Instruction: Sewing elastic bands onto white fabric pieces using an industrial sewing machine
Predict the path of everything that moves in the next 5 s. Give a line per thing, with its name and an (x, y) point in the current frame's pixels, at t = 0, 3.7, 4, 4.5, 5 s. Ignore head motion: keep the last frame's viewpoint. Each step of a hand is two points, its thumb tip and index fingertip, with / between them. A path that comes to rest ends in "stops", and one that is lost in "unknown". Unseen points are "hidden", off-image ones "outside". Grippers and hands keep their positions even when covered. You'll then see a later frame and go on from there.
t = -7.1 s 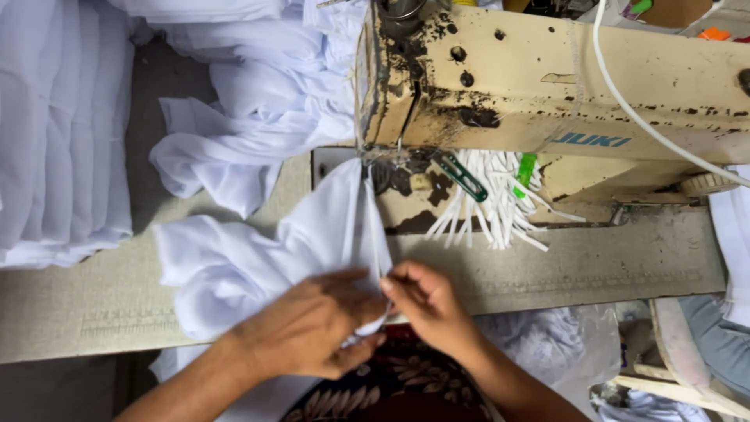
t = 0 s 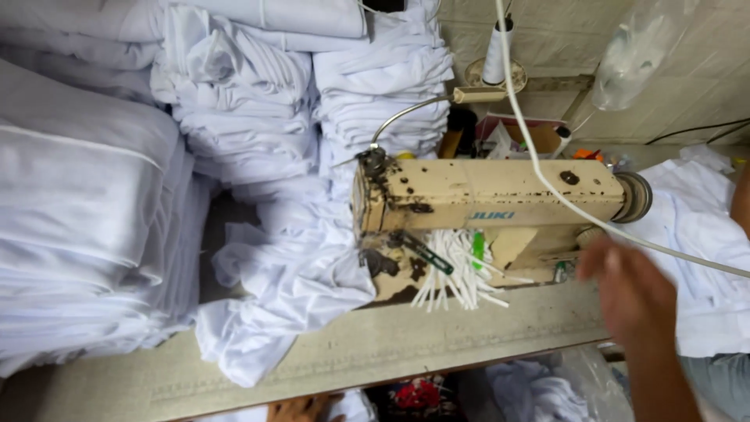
right hand: (605, 258)/(588, 250) outside unknown

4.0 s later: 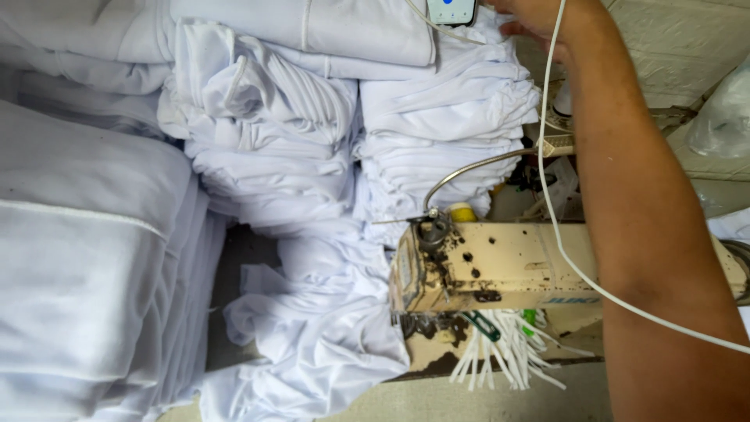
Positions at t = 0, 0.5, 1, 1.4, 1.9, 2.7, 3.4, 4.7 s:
white fabric piece: (311, 369) (311, 369) (308, 378) (306, 388) (328, 401) (314, 375) (314, 364) (320, 370)

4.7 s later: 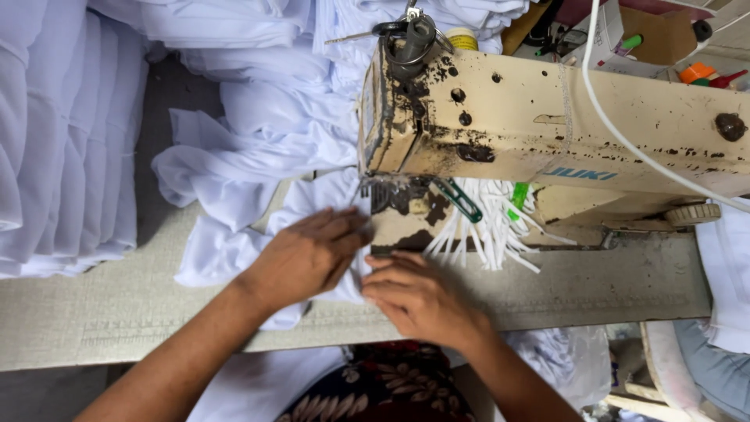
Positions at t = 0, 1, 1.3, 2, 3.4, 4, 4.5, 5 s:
white fabric piece: (281, 240) (291, 236) (282, 222) (292, 236) (259, 210) stops
white fabric piece: hidden hidden hidden hidden (236, 396) (251, 405) (309, 419) (279, 409)
left hand: (359, 253)/(369, 238) (359, 272)/(371, 254) (360, 239)/(372, 212) (364, 275)/(366, 258) (308, 348)/(305, 356) (167, 416)/outside outside outside/(269, 377)
right hand: (370, 297)/(359, 294) (371, 326)/(363, 320) (372, 274)/(364, 268) (374, 327)/(355, 319) (324, 371)/(323, 351) (340, 399)/(328, 392) outside outside

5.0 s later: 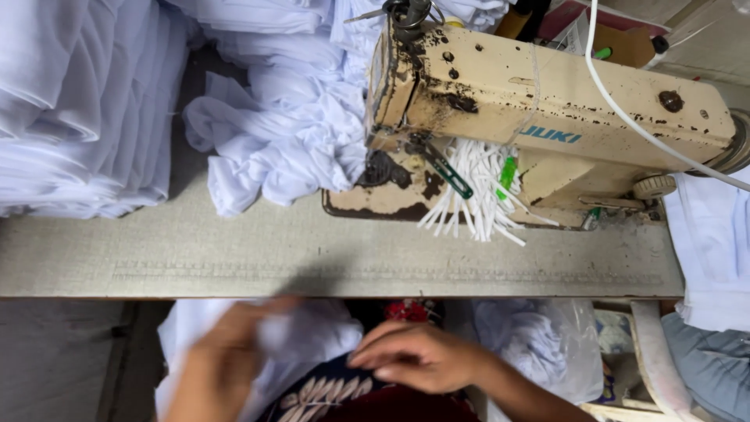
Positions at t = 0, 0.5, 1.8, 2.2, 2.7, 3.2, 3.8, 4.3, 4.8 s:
white fabric piece: (287, 340) (340, 338) (377, 248) (376, 243) (375, 234) stops
white elastic band: hidden hidden hidden hidden (401, 260) (327, 248) (361, 293) (357, 271) (373, 212)
left hand: (260, 350)/(283, 298) (339, 326)/(372, 284) (353, 158)/(355, 152) (356, 176)/(363, 149) (369, 275)/(391, 257) (205, 243)/(205, 242) (357, 257)/(355, 221) (366, 241)/(370, 214) (370, 180)/(371, 179)
right hand: (377, 369)/(353, 357) (341, 404)/(321, 379) (404, 179)/(416, 177) (493, 188)/(494, 183) (423, 261)/(411, 251) (454, 253)/(454, 243) (393, 262)/(389, 252) (372, 243)/(369, 237) (380, 187)/(382, 186)

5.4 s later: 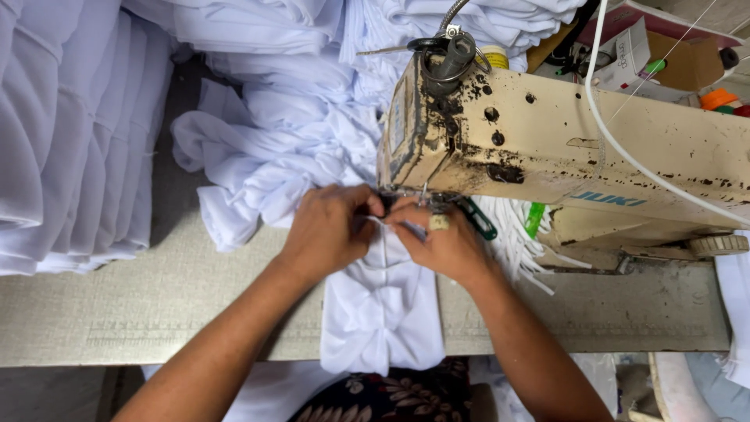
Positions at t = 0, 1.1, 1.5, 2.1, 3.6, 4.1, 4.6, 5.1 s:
white fabric piece: (382, 295) (387, 298) (389, 303) (334, 306) (344, 325) (355, 305) (291, 280) (302, 300)
green thread snips: (478, 219) (478, 219) (478, 219) (482, 212) (406, 261) (514, 250) stops
left hand: (375, 229)/(377, 217) (402, 240)/(393, 198) (414, 248)/(399, 199) (376, 233)/(381, 217) (370, 279)/(371, 271) (381, 314)/(372, 294) (310, 276)/(335, 250) (386, 388)/(403, 342)
right hand: (396, 226)/(387, 223) (613, 245)/(613, 240) (652, 263)/(630, 256) (469, 205)/(473, 210) (399, 270)/(400, 248) (379, 288)/(390, 244) (353, 353)/(365, 344) (402, 342)/(406, 288)

